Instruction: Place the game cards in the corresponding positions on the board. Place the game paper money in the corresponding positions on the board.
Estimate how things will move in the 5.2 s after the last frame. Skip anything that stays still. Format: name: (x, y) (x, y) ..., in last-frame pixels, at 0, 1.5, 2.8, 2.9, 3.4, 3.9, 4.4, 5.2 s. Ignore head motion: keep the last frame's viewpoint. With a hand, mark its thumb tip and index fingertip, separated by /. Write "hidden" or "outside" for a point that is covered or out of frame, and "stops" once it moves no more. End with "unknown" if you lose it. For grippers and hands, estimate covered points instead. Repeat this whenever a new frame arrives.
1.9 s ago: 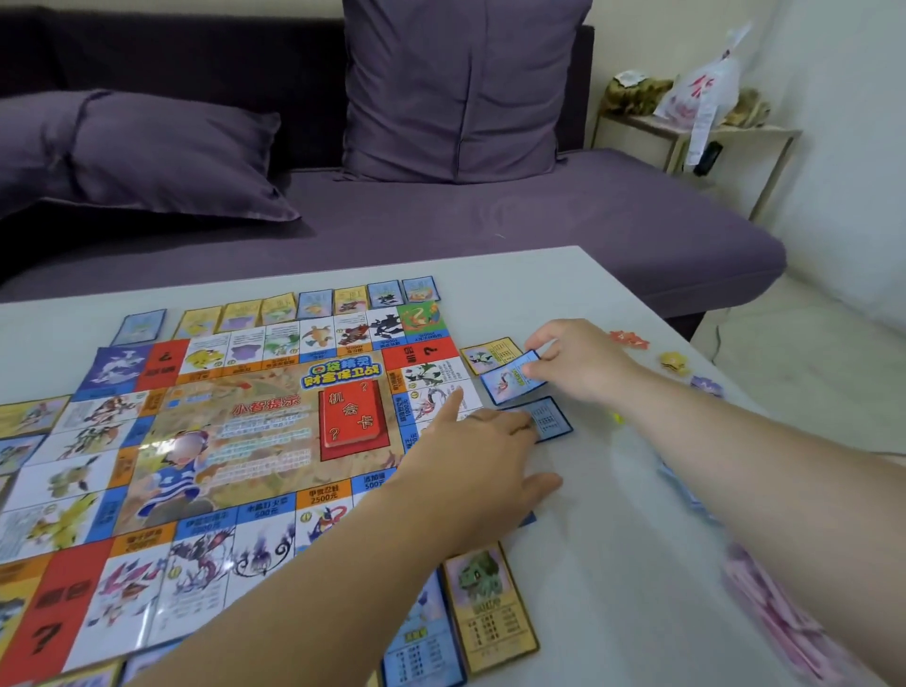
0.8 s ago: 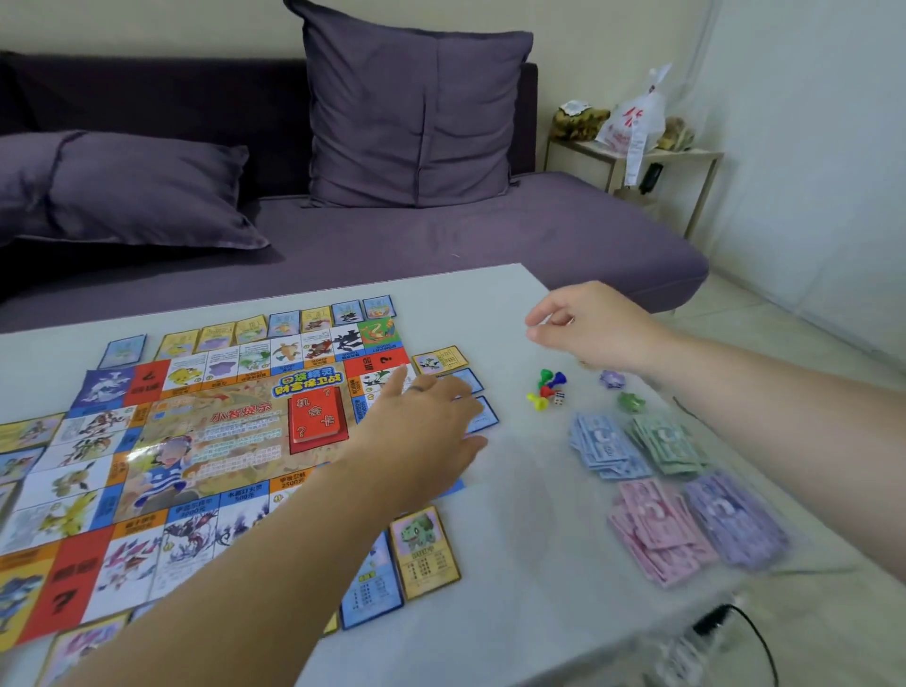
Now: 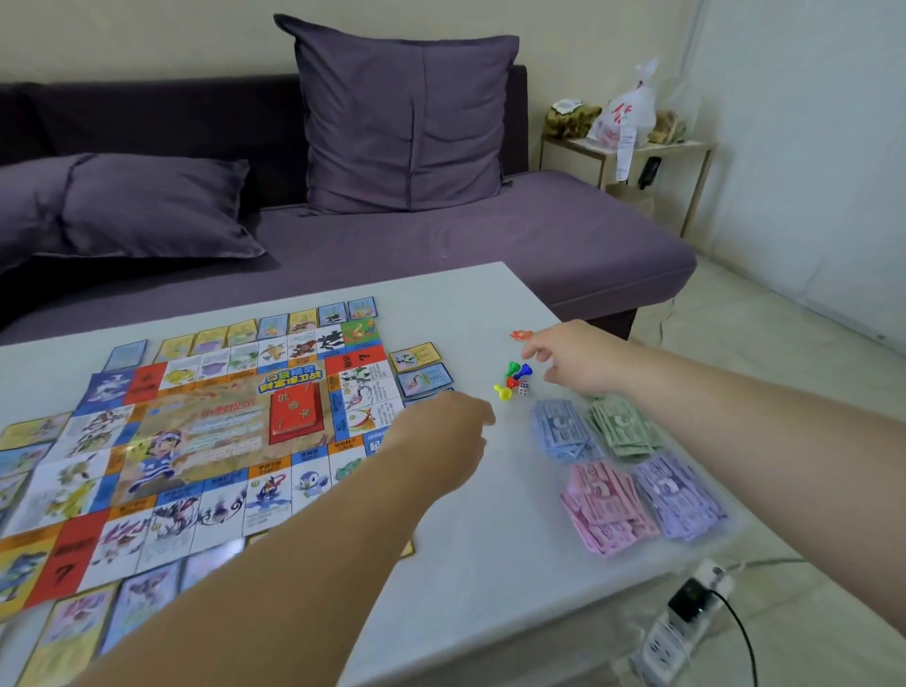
stack of pink paper money: (606, 506) (605, 524) (608, 531) (606, 531) (521, 476) (553, 498) (556, 497) (230, 594)
left hand: (482, 427)/(494, 407) (597, 512)/(549, 479) (592, 506)/(543, 477) (588, 505)/(544, 476) (493, 473)/(512, 448) (519, 549)/(526, 446) (527, 529)/(532, 419) (284, 541)/(310, 536)
right hand: (551, 365)/(523, 351) (596, 516)/(623, 472) (585, 524)/(571, 489) (581, 526)/(571, 494) (506, 485)/(507, 470) (547, 513)/(529, 436) (551, 509)/(542, 427) (227, 682)/(179, 458)

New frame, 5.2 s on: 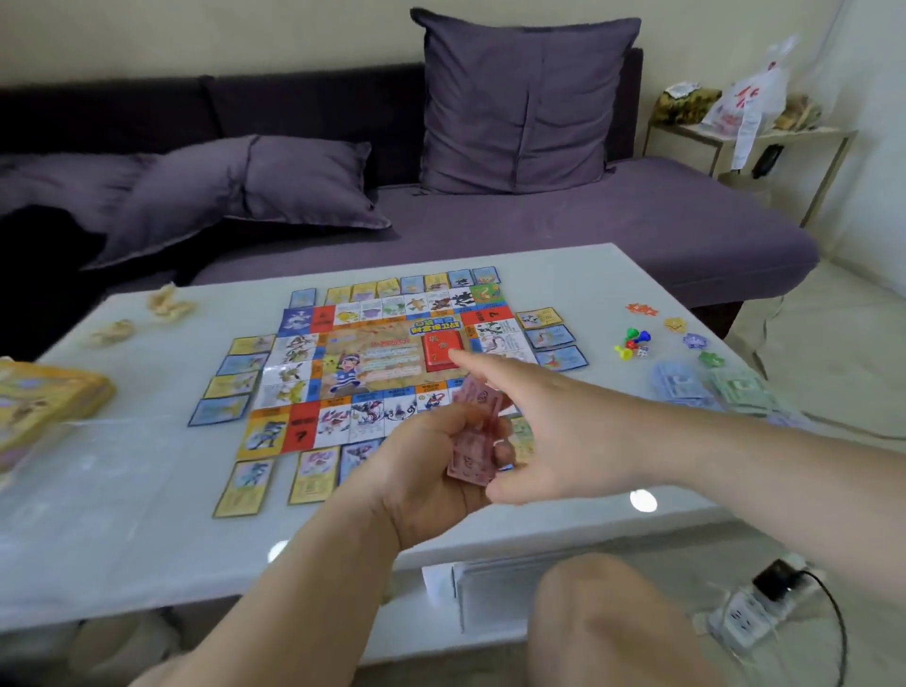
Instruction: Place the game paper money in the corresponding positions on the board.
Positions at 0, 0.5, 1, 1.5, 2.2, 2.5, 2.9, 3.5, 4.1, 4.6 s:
stack of pink paper money: (474, 432) (364, 495) (371, 450) (287, 423) (349, 420) (417, 376) (482, 332) (483, 324) (361, 290) (308, 265)
pink paper bill: hidden hidden hidden hidden hidden (437, 358) (563, 309) (584, 332) (584, 332) hidden
left hand: (498, 411)/(522, 406) (374, 470)/(392, 467) (399, 455)/(404, 441) (311, 401)/(321, 382) (367, 405)/(375, 393) (445, 368)/(444, 360) (478, 314)/(492, 312) (496, 318)/(495, 309) (381, 281)/(379, 272) (309, 248)/(318, 253)
right hand: (481, 479)/(442, 342) (343, 510)/(304, 446) (375, 445)/(399, 451) (404, 494)/(398, 489) (385, 416)/(392, 433) (432, 364)/(437, 376) (564, 302)/(569, 301) (582, 305)/(589, 295) (420, 266)/(420, 258) (410, 257)/(406, 258)

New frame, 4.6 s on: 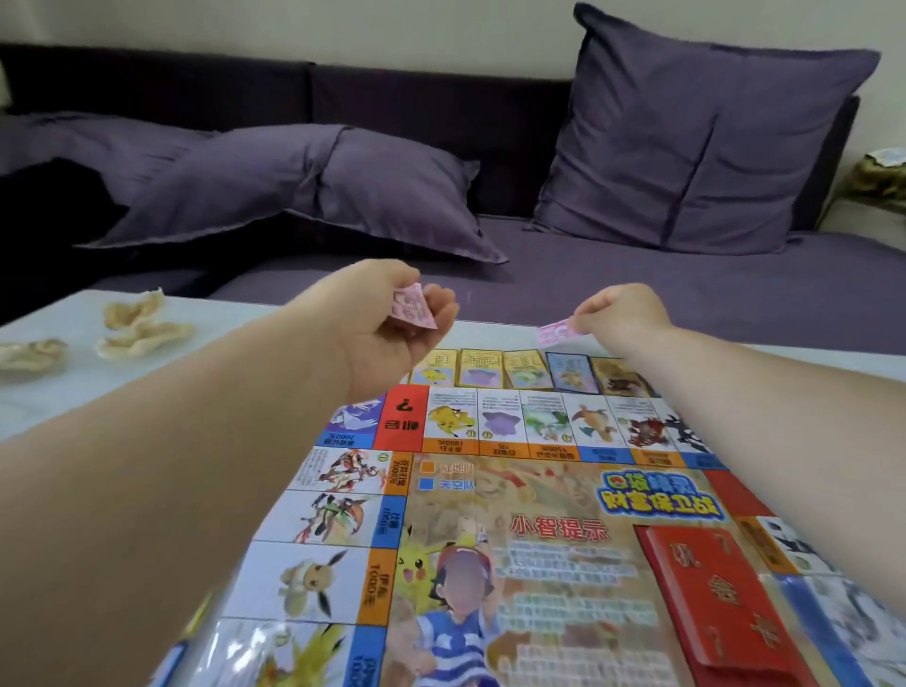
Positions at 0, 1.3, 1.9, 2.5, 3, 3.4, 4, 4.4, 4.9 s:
pink paper bill: hidden hidden hidden outside (32, 537) (53, 558) stops
left hand: (420, 274)/(438, 287) (430, 286)/(456, 291) (80, 537)/(78, 409) unknown
right hand: (573, 320)/(568, 320) (567, 304)/(518, 295) unknown

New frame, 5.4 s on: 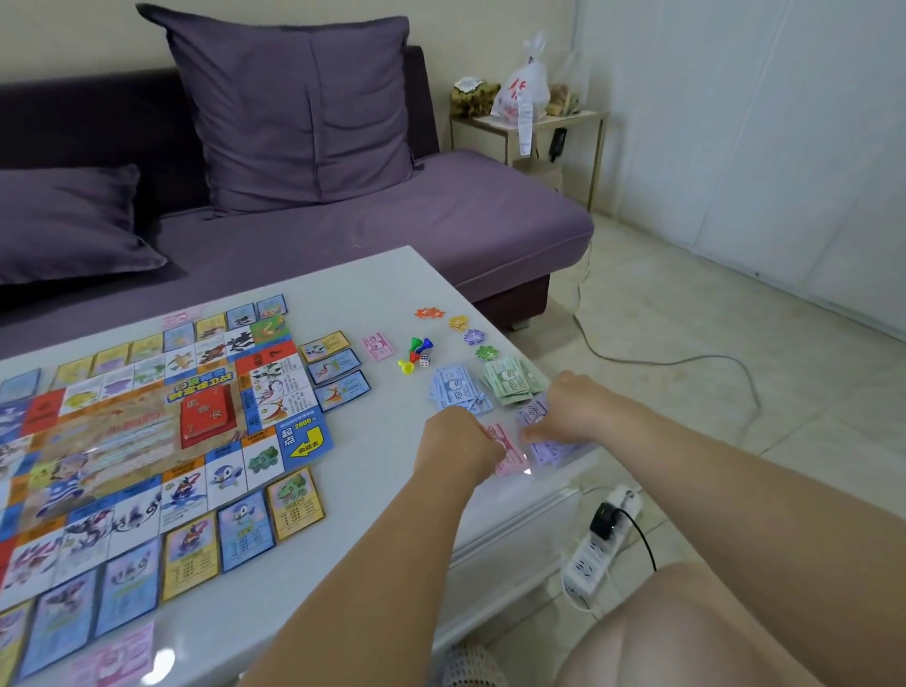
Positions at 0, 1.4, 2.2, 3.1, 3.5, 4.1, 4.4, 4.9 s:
stack of purple paper money: (544, 429) (569, 390) (120, 636) outside outside outside outside outside
left hand: (486, 443)/(484, 446) (462, 398)/(463, 391) (179, 555)/(212, 522) outside outside outside outside (54, 545)/(44, 532)
right hand: (518, 427)/(556, 400) (552, 389)/(563, 396) (101, 651)/(109, 463) outside outside (114, 651)/(85, 657) (101, 659)/(97, 644) (43, 543)/(45, 544)

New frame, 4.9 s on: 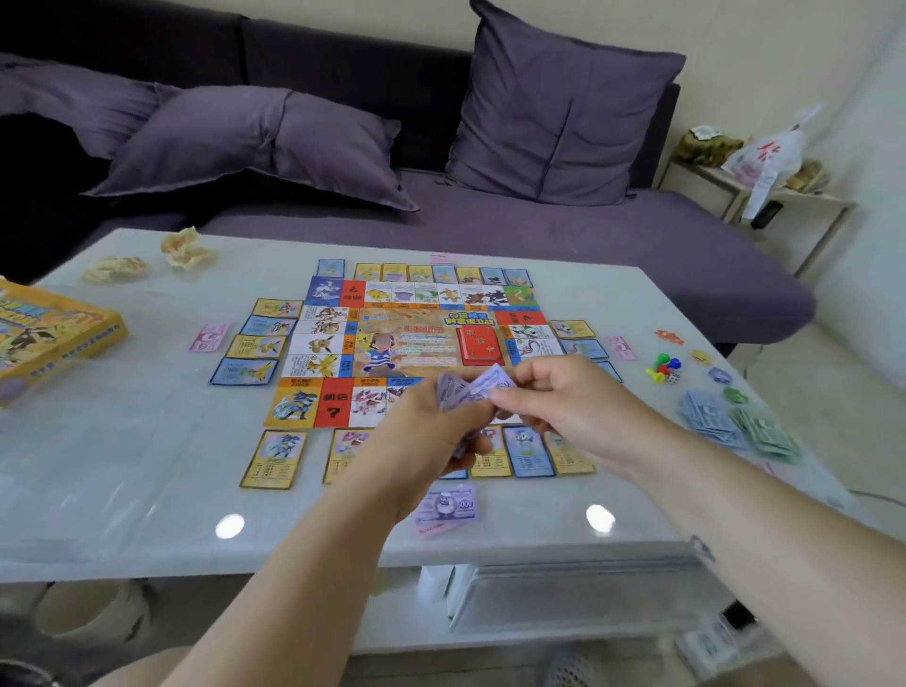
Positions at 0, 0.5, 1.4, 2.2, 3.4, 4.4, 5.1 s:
stack of purple paper money: (462, 401) (519, 330) (527, 316) (358, 228) (220, 241) (131, 296) (458, 314)
purple paper bill: (490, 384) (627, 308) (622, 345) stops
purple paper bill: hidden hidden hidden hidden (250, 229) (215, 335) (215, 335)
left hand: (494, 399)/(499, 387) (538, 308)/(546, 313) (547, 309)/(545, 310) (379, 217)/(378, 214) (246, 229)/(249, 211) (135, 263)/(141, 244) (480, 336)/(499, 327)
right hand: (485, 394)/(481, 395) (636, 305)/(628, 303) (571, 282)/(565, 288) (447, 240)/(448, 237) (217, 220)/(242, 228) (166, 259)/(165, 241) (427, 369)/(415, 287)

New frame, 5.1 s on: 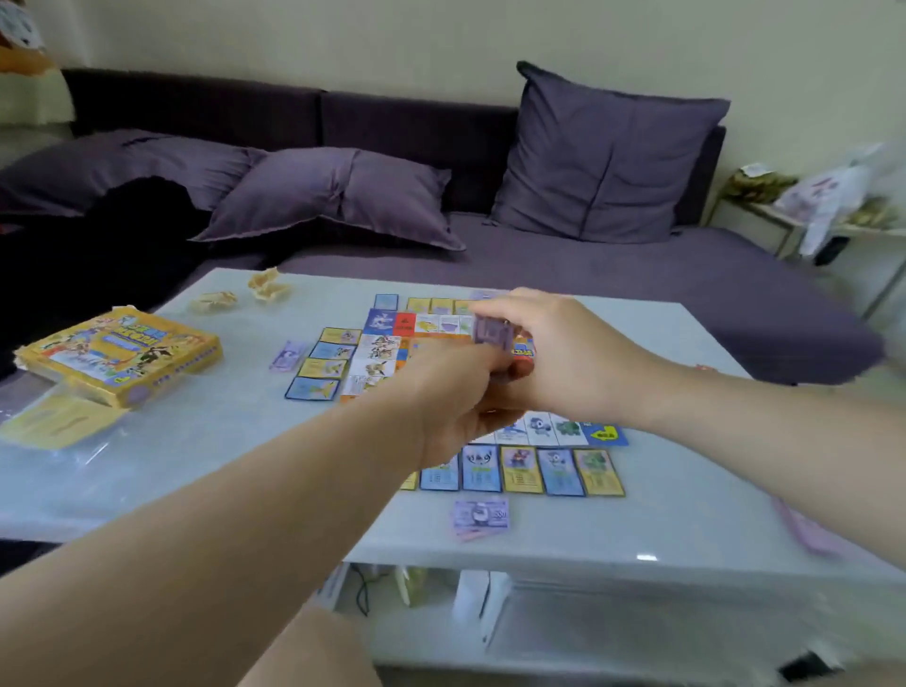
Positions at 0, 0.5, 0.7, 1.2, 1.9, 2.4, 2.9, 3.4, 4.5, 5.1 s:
stack of purple paper money: (494, 341) (777, 377) (853, 438) (886, 537) (871, 537) stops
stack of green paper money: hidden (817, 470) (817, 470) (817, 470) (817, 470) (835, 469) (844, 477) (856, 447) (655, 460) (533, 437)
left hand: (512, 360)/(529, 353) (783, 386)/(798, 395) (828, 419)/(846, 421) (789, 495)/(795, 494) (747, 489)/(756, 497) (752, 493)/(750, 493) (753, 493)/(753, 493) (758, 489)/(752, 490) (673, 435)/(704, 423) (549, 414)/(586, 416)
right hand: (467, 385)/(459, 319) (780, 370)/(770, 351) (862, 443)/(861, 430) (887, 532)/(889, 522) (822, 454)/(861, 432) (803, 469)/(842, 476) (802, 469)/(839, 476) (836, 457)/(837, 447) (636, 492)/(589, 408) (514, 482)/(482, 363)

